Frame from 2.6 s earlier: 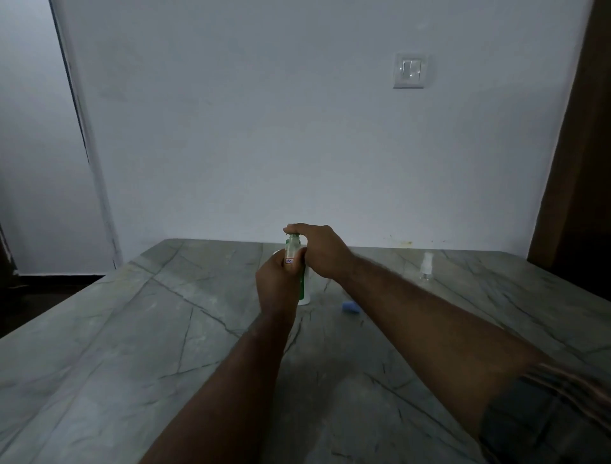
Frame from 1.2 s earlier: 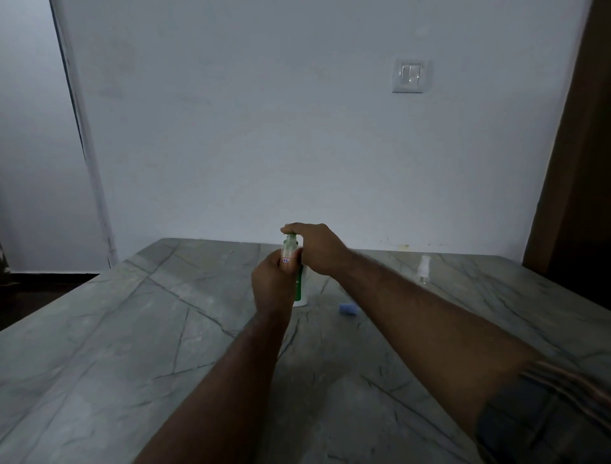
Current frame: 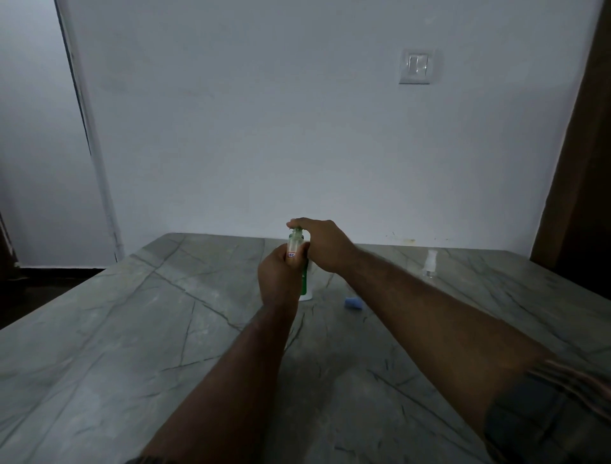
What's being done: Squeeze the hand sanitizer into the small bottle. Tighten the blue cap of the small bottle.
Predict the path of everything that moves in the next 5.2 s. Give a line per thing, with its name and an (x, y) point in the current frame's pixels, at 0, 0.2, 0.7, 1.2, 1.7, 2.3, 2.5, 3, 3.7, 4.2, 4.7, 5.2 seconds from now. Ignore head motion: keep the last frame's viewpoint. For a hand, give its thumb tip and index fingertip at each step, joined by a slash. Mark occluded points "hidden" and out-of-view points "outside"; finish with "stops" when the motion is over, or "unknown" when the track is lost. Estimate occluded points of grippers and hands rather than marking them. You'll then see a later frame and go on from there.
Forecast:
small bottle with yellow liquid: (295, 252) (294, 249) (294, 250) (296, 250) (296, 249) (291, 246) (290, 246) (302, 249) (355, 258) (365, 250) (359, 248) (361, 258)
blue spray cap with tube: (353, 303) (353, 303) (353, 303) (353, 303) (353, 303) (353, 303) (353, 303) (355, 303) (404, 122) (391, 150) (374, 193) (381, 213)
left hand: (300, 242)/(304, 258) (300, 241)/(303, 255) (299, 242)/(301, 254) (303, 242)/(303, 256) (303, 239)/(303, 255) (298, 240)/(299, 252) (297, 240)/(298, 252) (311, 241)/(310, 256) (370, 248)/(361, 250) (380, 238)/(369, 236) (374, 234)/(367, 233) (376, 247)/(368, 245)
right hand: (314, 248)/(293, 227) (313, 247)/(294, 223) (314, 247)/(294, 223) (316, 247)/(296, 219) (313, 247)/(296, 225) (309, 245)/(296, 222) (311, 242)/(294, 218) (354, 308)/(349, 300) (395, 134)/(393, 123) (380, 165)/(380, 148) (364, 200)/(359, 179) (353, 227)/(377, 222)

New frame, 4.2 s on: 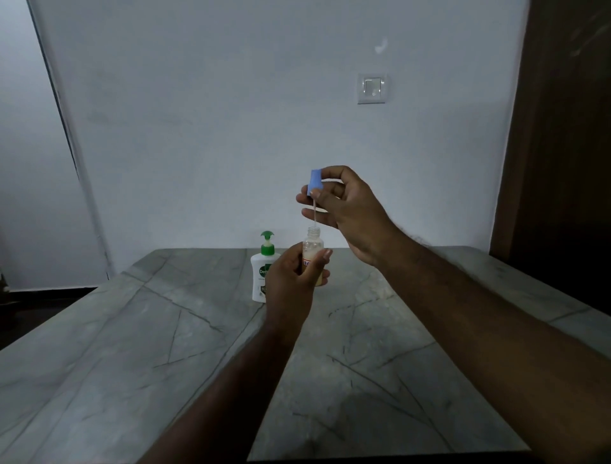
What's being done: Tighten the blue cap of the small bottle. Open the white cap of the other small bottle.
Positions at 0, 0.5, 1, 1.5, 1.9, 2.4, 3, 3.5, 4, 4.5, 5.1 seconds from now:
small bottle with yellow liquid: (313, 256) (307, 256) (309, 263) (305, 269) (304, 263) (305, 259) (314, 253) (311, 253) (325, 264) (327, 286) (329, 289)
blue spray cap with tube: (315, 183) (305, 215) (309, 230) (305, 239) (304, 232) (305, 229) (315, 220) (314, 226) (327, 240) (328, 263) (329, 266)
left hand: (322, 247)/(317, 245) (316, 244)/(314, 242) (319, 254)/(316, 252) (314, 260)/(313, 258) (316, 253)/(316, 257) (315, 249)/(315, 254) (322, 243)/(323, 248) (319, 252)/(304, 241) (296, 279)/(283, 265) (288, 280)/(287, 276) (294, 282)/(292, 276)
right hand: (314, 191)/(316, 176) (305, 218)/(301, 202) (297, 240)/(316, 234) (298, 248)/(303, 246) (302, 232)/(294, 216) (304, 231)/(296, 215) (313, 224)/(303, 228) (304, 248)/(319, 249) (320, 257)/(329, 255) (325, 278)/(332, 282) (372, 251)/(380, 244)

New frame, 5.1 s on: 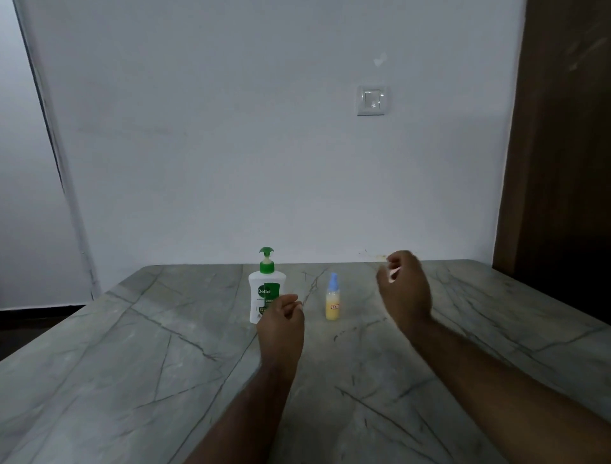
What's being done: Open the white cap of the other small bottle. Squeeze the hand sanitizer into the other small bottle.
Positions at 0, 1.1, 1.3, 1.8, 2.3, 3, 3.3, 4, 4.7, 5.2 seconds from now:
small clear bottle: hidden (392, 279) (364, 262) (313, 311) (320, 307) (315, 306) (319, 306) (316, 302) (297, 319) (301, 319)
white spray cap with tube: (393, 274) (395, 259) (373, 234) (316, 268) (322, 262) (319, 266) (322, 268) (338, 218) (378, 304) (371, 317)
left hand: (296, 303)/(294, 297) (304, 305)/(300, 297) (323, 297)/(309, 283) (329, 308)/(318, 298) (335, 307)/(334, 300) (333, 307)/(326, 303) (335, 307)/(330, 304) (331, 310)/(326, 306) (312, 326)/(309, 326) (315, 327)/(308, 320)
right hand: (380, 268)/(388, 261) (375, 276)/(390, 277) (348, 254)/(361, 251) (297, 275)/(316, 269) (297, 283)/(315, 274) (321, 278)/(313, 278) (301, 271)/(326, 269) (329, 237)/(333, 224) (375, 299)/(374, 305) (367, 314)/(375, 322)

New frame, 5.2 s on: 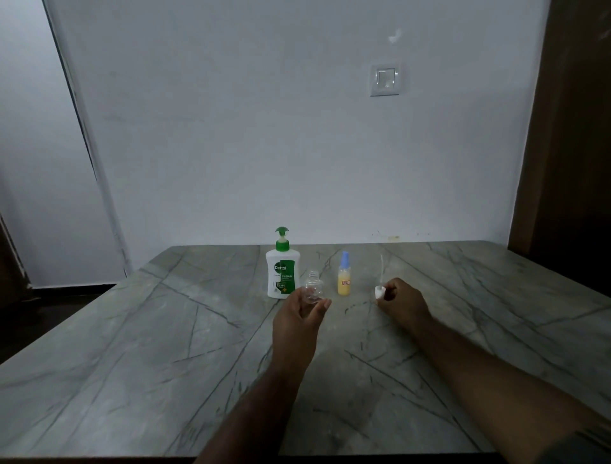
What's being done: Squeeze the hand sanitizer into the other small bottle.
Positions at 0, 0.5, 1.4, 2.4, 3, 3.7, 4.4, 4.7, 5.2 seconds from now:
small clear bottle: (313, 289) (313, 289) (280, 249) stops
left hand: (326, 297)/(320, 291) (327, 298)/(319, 291) (287, 248)/(282, 254) (283, 248)/(281, 252) (284, 241)/(284, 250) (287, 245)/(286, 252) stops
right hand: (376, 289)/(384, 296) (363, 303)/(385, 283) (294, 232)/(280, 222) (292, 231)/(281, 227) (296, 236)/(281, 228) (298, 240)/(281, 230) (301, 250)/(280, 234) stops

